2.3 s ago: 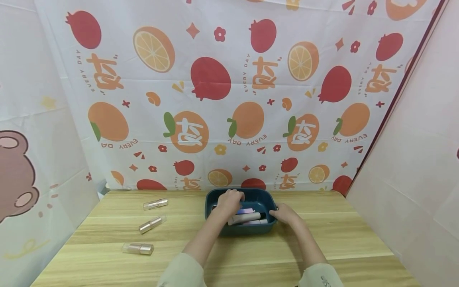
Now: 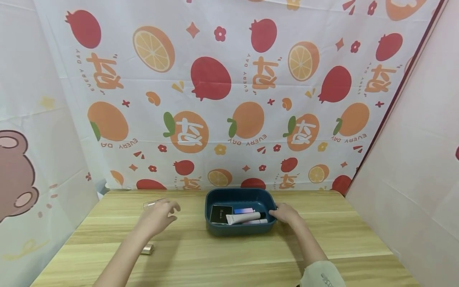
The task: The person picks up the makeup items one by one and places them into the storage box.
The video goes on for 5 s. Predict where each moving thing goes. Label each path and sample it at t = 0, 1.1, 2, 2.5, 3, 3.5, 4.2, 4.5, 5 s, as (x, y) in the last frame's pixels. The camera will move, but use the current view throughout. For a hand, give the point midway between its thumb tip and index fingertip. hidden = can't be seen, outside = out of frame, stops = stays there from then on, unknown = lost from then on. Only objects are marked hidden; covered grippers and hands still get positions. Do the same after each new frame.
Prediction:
rose-gold lipstick with clear cap: (145, 250) (145, 250) (144, 248) (145, 247) (146, 243) (147, 240) (149, 238) (151, 235) (154, 234)
left hand: (165, 217) (129, 247) (126, 249) (127, 249) (130, 246) (132, 244) (135, 241) (137, 239) (141, 237)

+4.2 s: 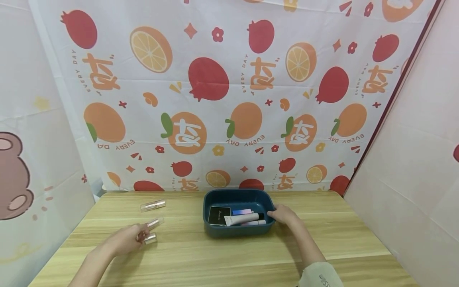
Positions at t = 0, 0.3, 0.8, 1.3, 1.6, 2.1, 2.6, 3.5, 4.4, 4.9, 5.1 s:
rose-gold lipstick with clear cap: (146, 240) (147, 238) (151, 236) (155, 233) (156, 232) (158, 230) (163, 227) (175, 220) (185, 214) (189, 212) (191, 211)
left hand: (132, 244) (134, 241) (138, 239) (142, 237) (143, 236) (146, 235) (150, 231) (162, 223) (172, 218) (176, 216) (178, 215)

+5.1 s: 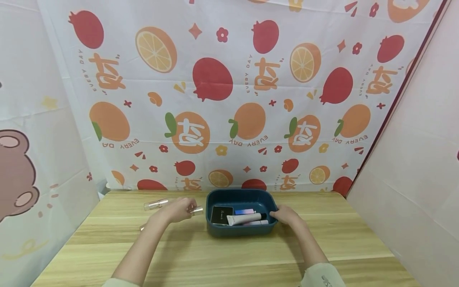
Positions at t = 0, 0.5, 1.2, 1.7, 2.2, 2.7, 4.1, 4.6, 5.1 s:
rose-gold lipstick with clear cap: (194, 210) (197, 209) (203, 207) (209, 206) (216, 205) (222, 204) (239, 205) (244, 211) (248, 211)
left hand: (181, 214) (183, 213) (189, 211) (196, 207) (204, 207) (209, 207) (224, 210) (229, 212) (234, 212)

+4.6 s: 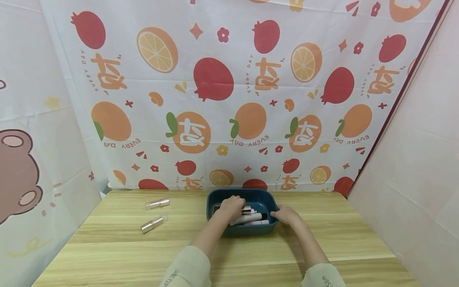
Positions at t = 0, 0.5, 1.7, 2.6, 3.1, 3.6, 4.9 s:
rose-gold lipstick with clear cap: (245, 210) (249, 211) hidden (237, 204) stops
left hand: (230, 212) (234, 212) (227, 206) (208, 203) (200, 202) (189, 203) (152, 214)

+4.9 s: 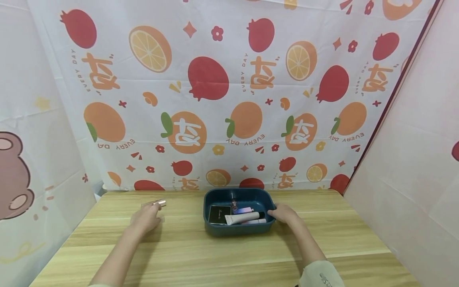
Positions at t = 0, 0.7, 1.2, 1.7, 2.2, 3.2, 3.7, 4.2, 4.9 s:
rose-gold lipstick with clear cap: (151, 225) (151, 225) (156, 222) (157, 221) (166, 212) (188, 206) (197, 204) (207, 202) (221, 204)
left hand: (148, 216) (143, 223) (141, 225) (144, 222) (151, 215) (174, 209) (183, 206) (192, 205) (207, 206)

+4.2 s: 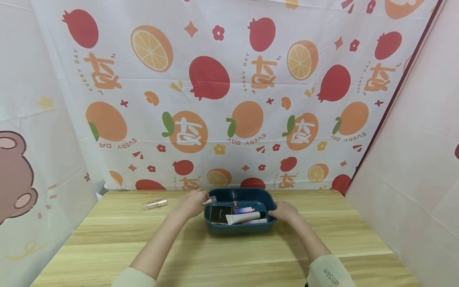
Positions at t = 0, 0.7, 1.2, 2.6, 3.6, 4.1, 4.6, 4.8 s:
rose-gold lipstick with clear cap: (207, 202) (222, 203) (233, 206) (250, 215) (255, 218) (251, 222) stops
left hand: (193, 204) (208, 205) (218, 209) (236, 216) (243, 218) (241, 217) (229, 210) (225, 208)

